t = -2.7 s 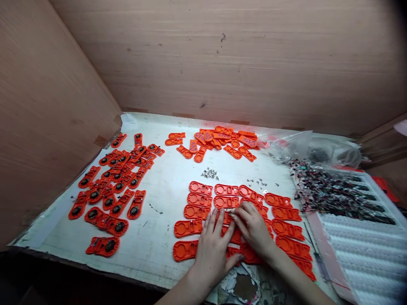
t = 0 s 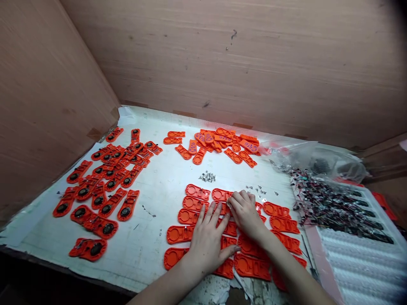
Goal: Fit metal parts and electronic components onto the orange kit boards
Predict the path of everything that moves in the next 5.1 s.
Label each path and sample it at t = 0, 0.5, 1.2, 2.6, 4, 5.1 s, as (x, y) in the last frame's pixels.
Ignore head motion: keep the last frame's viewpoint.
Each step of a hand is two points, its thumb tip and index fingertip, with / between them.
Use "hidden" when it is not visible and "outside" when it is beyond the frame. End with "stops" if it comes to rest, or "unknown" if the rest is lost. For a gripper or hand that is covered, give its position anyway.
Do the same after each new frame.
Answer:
small metal contact: hidden hidden hidden (240, 230) hidden (227, 191)
left hand: (239, 250)/(230, 213) (239, 252)/(230, 214) (236, 250)/(230, 214) (242, 229)/(239, 234) (238, 227)/(231, 198) (239, 231)/(231, 197)
right hand: (229, 203)/(227, 205) (227, 209)/(226, 207) (233, 217)/(226, 209) (250, 236)/(241, 233) (227, 192)/(227, 196) (229, 189)/(228, 193)

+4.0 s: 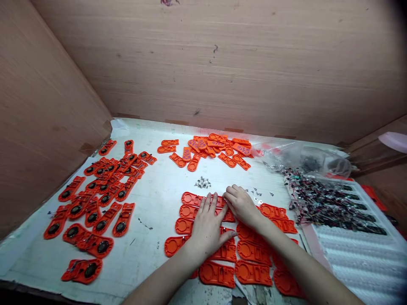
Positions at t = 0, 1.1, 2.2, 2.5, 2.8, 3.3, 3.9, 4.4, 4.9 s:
small metal contact: hidden hidden hidden hidden (214, 188) (237, 226) (266, 205) (250, 200) hidden
left hand: (237, 233)/(229, 203) (238, 237)/(228, 202) (236, 237)/(228, 203) (237, 236)/(229, 204) (214, 203)/(213, 195) (239, 226)/(234, 231) (263, 235)/(256, 207) (262, 240)/(252, 209) (263, 244)/(252, 209)
right hand: (224, 197)/(224, 201) (226, 194)/(225, 198) (231, 203)/(222, 192) (215, 185)/(215, 185) (216, 187)/(217, 190) (240, 230)/(242, 231) (271, 207)/(267, 210) (255, 201)/(252, 201) (255, 201)/(252, 204)

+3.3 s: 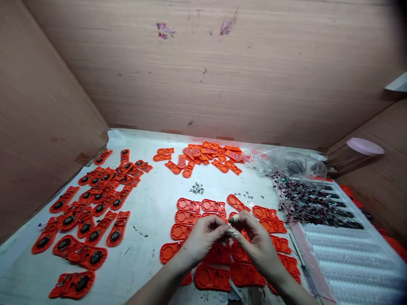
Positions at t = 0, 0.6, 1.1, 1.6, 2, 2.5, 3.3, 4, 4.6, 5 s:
small metal contact: (229, 226) (256, 206) (243, 203) hidden hidden hidden hidden hidden hidden hidden
small metal contact: hidden hidden hidden hidden hidden hidden hidden (230, 234) (257, 218) (250, 219)
left hand: (231, 225)/(227, 231) (255, 235)/(248, 209) (255, 241)/(245, 212) (256, 245)/(245, 211) (259, 245)/(244, 211) (256, 246)/(244, 211) (261, 251)/(244, 216) (228, 233)/(229, 227) (267, 267)/(257, 230) (269, 275)/(254, 231)
right hand: (233, 230)/(234, 231) (261, 208)/(258, 211) (247, 204)/(244, 204) (247, 204)/(244, 207) (243, 203)/(242, 207) (250, 215)/(242, 206) (229, 198)/(226, 199) (236, 238)/(233, 243) (262, 221)/(257, 223) (252, 219)/(249, 221)

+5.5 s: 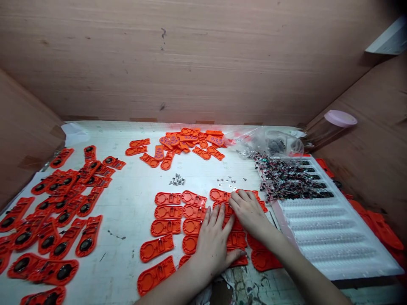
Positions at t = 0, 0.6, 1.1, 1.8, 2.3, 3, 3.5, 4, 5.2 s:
small metal contact: hidden hidden hidden hidden hidden hidden (190, 184) (229, 229) (232, 217)
right hand: (232, 204)/(230, 205) (229, 205)/(228, 209) (233, 203)/(229, 204) (230, 205)/(230, 209) (229, 202)/(227, 207) (217, 197)/(213, 193) (191, 185)/(195, 187) (239, 233)/(233, 233) (235, 216)/(231, 216)

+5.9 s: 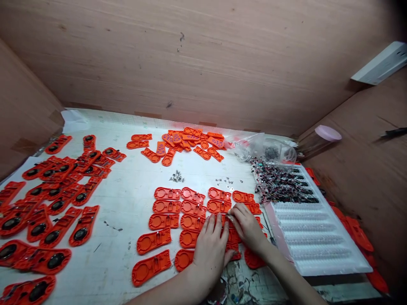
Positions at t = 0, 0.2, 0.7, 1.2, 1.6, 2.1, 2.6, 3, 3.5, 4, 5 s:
small metal contact: hidden hidden hidden hidden (215, 208) (237, 245) (231, 230) hidden hidden hidden hidden
left hand: (235, 252)/(228, 225) (238, 256)/(226, 225) (234, 252)/(228, 223) (238, 252)/(226, 225) (214, 207)/(218, 205) (238, 254)/(236, 247) (237, 283)/(232, 246) (238, 279)/(232, 244) (237, 277)/(232, 244) (239, 281)/(232, 245) (228, 272)/(234, 256)
right hand: (232, 216)/(228, 218) (227, 218)/(224, 221) (235, 228)/(227, 220) (185, 180)/(183, 180) (223, 207)/(218, 208) (246, 245)/(243, 249) (237, 230)/(231, 229) (237, 230)/(230, 230) (232, 232)/(225, 231) (242, 237)/(234, 230) (185, 180)/(184, 180)

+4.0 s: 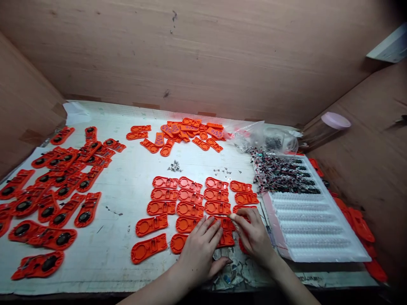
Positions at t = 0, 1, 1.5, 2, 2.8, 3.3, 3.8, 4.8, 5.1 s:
small metal contact: hidden hidden (225, 249) (228, 236) hidden hidden hidden hidden hidden
left hand: (231, 262)/(226, 230) (220, 253)/(227, 239) (226, 255)/(227, 255) (218, 249)/(224, 241) (219, 243)/(223, 241) (220, 244)/(224, 243) (221, 245)/(225, 243) (219, 243)/(224, 231) (250, 251)/(241, 208)
right hand: (236, 222)/(228, 216) (182, 168)/(181, 168) (233, 253)/(228, 247) (235, 238)/(229, 235) (223, 233)/(221, 237) (230, 231)/(228, 235) (230, 236)/(228, 238) (214, 180)/(210, 177) (180, 163)/(173, 161)

